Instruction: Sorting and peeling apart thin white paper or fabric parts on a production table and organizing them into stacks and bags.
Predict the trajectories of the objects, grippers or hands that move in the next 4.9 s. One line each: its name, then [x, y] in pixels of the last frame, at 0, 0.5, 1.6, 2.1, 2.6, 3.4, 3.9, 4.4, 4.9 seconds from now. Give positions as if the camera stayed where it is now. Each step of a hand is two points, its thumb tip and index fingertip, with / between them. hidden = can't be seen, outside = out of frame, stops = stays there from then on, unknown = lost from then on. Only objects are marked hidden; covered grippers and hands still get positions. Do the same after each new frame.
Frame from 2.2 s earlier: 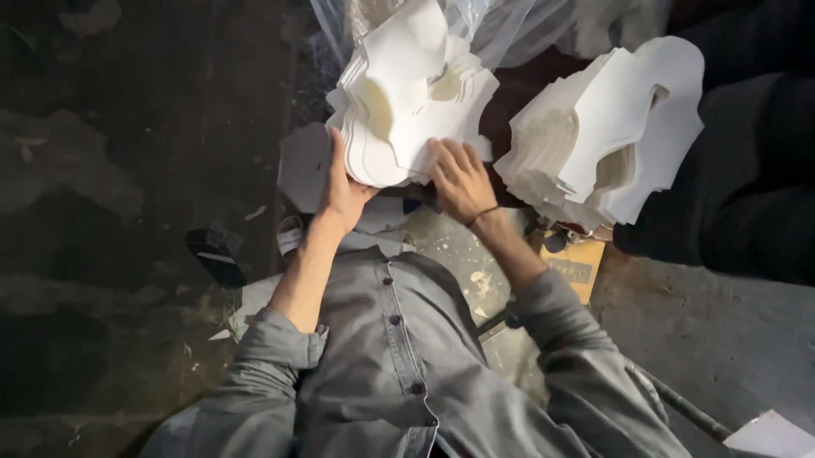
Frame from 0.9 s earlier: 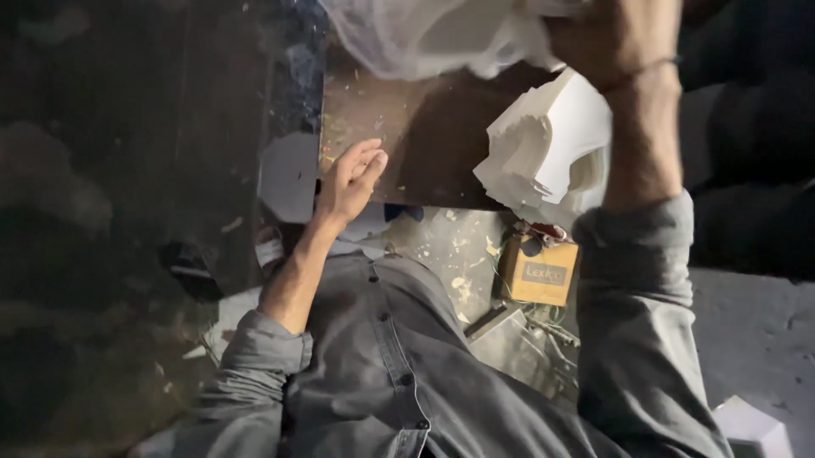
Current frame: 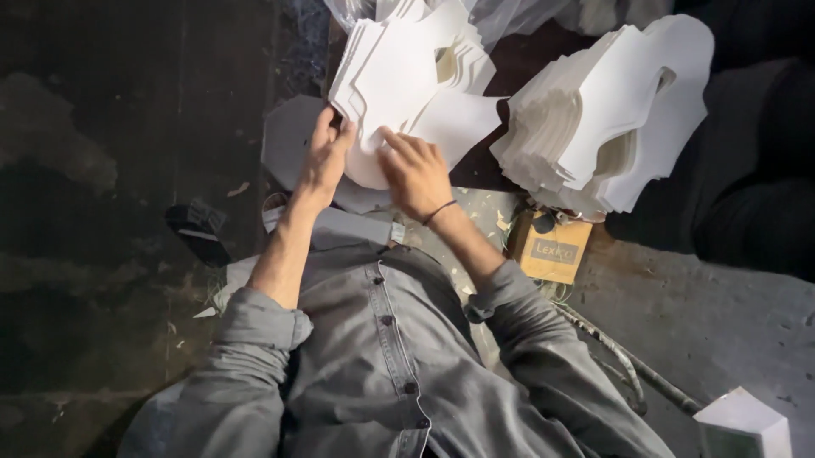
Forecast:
bundle of white cut-out pieces: hidden [269, 210] [266, 223] [281, 227] [260, 238] [268, 230] [278, 241] [310, 221] [313, 226]
left hand: [350, 125]/[349, 107] [219, 218]/[242, 176] [250, 239]/[283, 198] [264, 256]/[298, 230] [219, 268]/[203, 202] [236, 268]/[222, 201] [253, 272]/[247, 195] [292, 252]/[282, 176] [294, 254]/[275, 193]
right hand: [387, 168]/[382, 150] [374, 193]/[377, 165] [425, 156]/[421, 136] [367, 248]/[333, 229] [426, 155]/[407, 143] [375, 190]/[368, 164] [419, 165]/[414, 155] [395, 163]/[392, 156] [332, 302]/[309, 260]

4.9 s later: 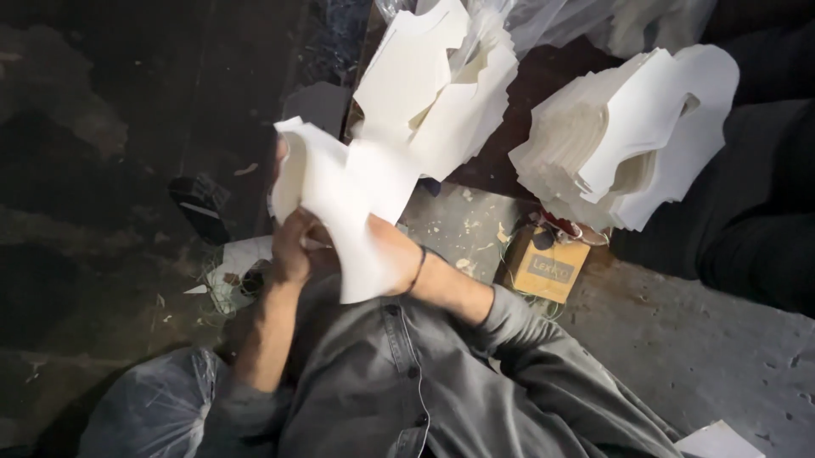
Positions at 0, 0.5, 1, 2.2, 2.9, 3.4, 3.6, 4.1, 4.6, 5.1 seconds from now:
bundle of white cut-out pieces: [325, 188] [236, 212] [281, 185] [292, 187] [289, 188] [272, 195] [254, 212] [294, 188] [280, 202] [265, 210]
left hand: [303, 213]/[290, 153] [207, 225]/[212, 164] [256, 222]/[246, 160] [292, 223]/[273, 152] [286, 217]/[283, 151] [255, 229]/[238, 157] [237, 225]/[216, 160] [281, 223]/[258, 153] [280, 222]/[253, 148] [262, 220]/[237, 160]
right hand: [334, 267]/[317, 221] [479, 142]/[468, 125] [372, 174]/[367, 144] [459, 111]/[465, 98] [577, 94]/[556, 80] [401, 155]/[397, 117] [491, 124]/[475, 93] [364, 203]/[354, 176] [533, 111]/[508, 103] [416, 134]/[412, 112]

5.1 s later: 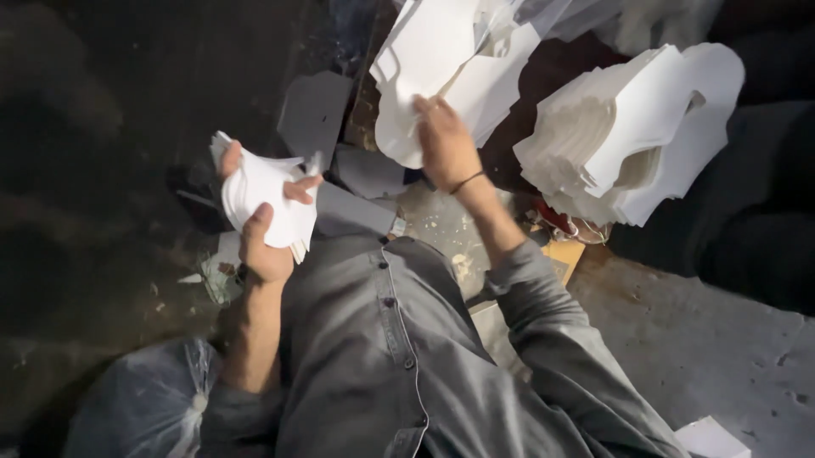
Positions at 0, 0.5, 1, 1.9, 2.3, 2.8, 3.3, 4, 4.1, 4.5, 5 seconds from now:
bundle of white cut-out pieces: [267, 197] [309, 176] [275, 193] [295, 174] [263, 187] [277, 185] [282, 191] [290, 189] [289, 193] [291, 191] [278, 184]
left hand: [265, 207]/[240, 145] [315, 209]/[288, 140] [270, 213]/[247, 138] [272, 207]/[254, 134] [257, 207]/[229, 132] [264, 213]/[248, 141] [267, 215]/[248, 147] [279, 210]/[260, 144] [277, 210]/[258, 143] [279, 210]/[261, 139] [274, 206]/[241, 142]
right hand: [421, 125]/[418, 102] [375, 210]/[355, 185] [519, 97]/[521, 79] [381, 179]/[382, 146] [520, 131]/[516, 112] [389, 147]/[389, 124] [417, 182]/[412, 117] [384, 154]/[410, 114] [390, 145]/[407, 109] [458, 117]/[456, 93] [400, 156]/[401, 131]

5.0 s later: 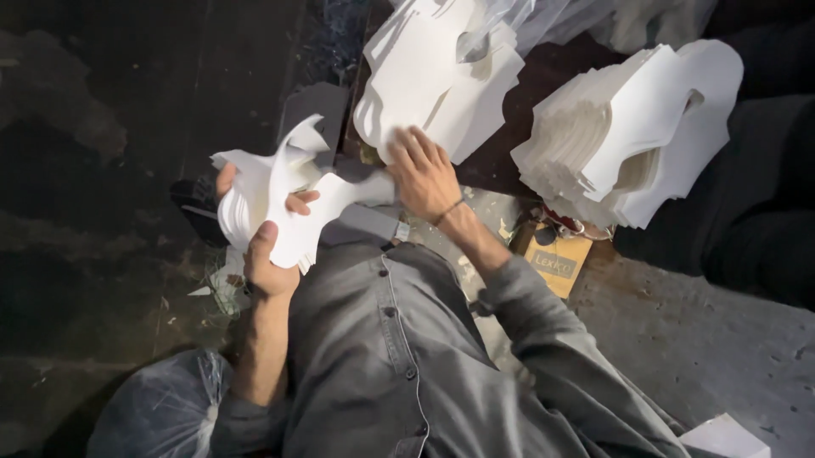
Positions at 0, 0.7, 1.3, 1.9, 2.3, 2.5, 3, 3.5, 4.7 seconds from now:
bundle of white cut-out pieces: [270, 204] [299, 190] [294, 196] [257, 207] [302, 199] [286, 210] [281, 216] [279, 204] [276, 195]
left hand: [267, 226]/[232, 164] [291, 227]/[299, 186] [290, 235]/[273, 164] [237, 230]/[214, 163] [293, 232]/[290, 174] [292, 235]/[268, 191] [227, 239]/[231, 172] [267, 235]/[245, 161] [277, 226]/[249, 158]
right hand: [392, 165]/[391, 141] [374, 218]/[365, 199] [482, 141]/[468, 132] [518, 131]/[513, 108] [346, 265]/[327, 213] [369, 180]/[371, 156] [414, 144]/[413, 132] [406, 158]/[408, 130] [438, 150]/[437, 138]

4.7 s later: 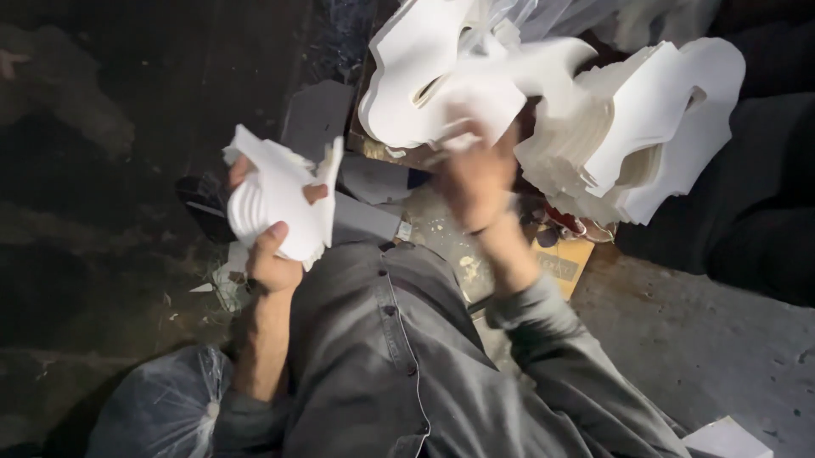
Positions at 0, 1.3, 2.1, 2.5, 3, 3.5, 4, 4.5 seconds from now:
bundle of white cut-out pieces: [280, 197] [300, 217] [271, 180] [318, 142] [262, 171] [312, 190] [281, 191] [323, 175]
left hand: [281, 228]/[254, 160] [201, 227]/[256, 196] [245, 175]/[289, 116] [300, 171]/[330, 138] [244, 187]/[245, 124] [323, 217]/[302, 139] [272, 214]/[250, 140] [308, 214]/[316, 164]
right hand: [442, 155]/[441, 143] [412, 169]/[415, 143] [511, 123]/[505, 120] [319, 203]/[319, 171] [414, 156]/[414, 119] [426, 198]/[420, 171] [438, 149]/[436, 136] [400, 202]/[383, 184]

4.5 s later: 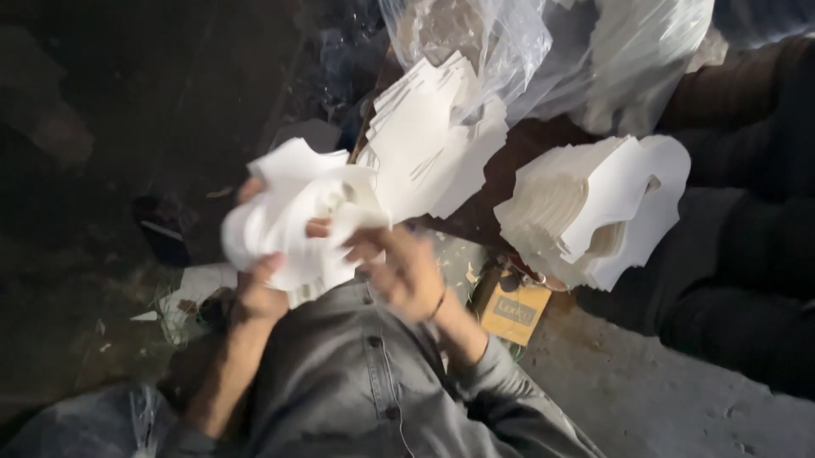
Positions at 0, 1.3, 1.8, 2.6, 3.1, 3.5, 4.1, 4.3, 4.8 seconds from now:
bundle of white cut-out pieces: [295, 223] [254, 255] [290, 238] [293, 228] [254, 229] [292, 240] [296, 240] [292, 238] [265, 242]
left hand: [275, 263]/[289, 210] [217, 274]/[217, 198] [283, 269]/[273, 206] [286, 263]/[266, 193] [205, 271]/[220, 190] [287, 266]/[271, 191] [303, 276]/[277, 195] [303, 272]/[280, 191] [247, 261]/[249, 202]
right hand: [372, 255]/[356, 236] [388, 218]/[395, 189] [360, 264]/[360, 252] [348, 260]/[344, 242] [434, 188]/[443, 176] [321, 276]/[311, 234] [374, 249]/[364, 234] [380, 243]/[372, 232] [373, 211]/[371, 194]

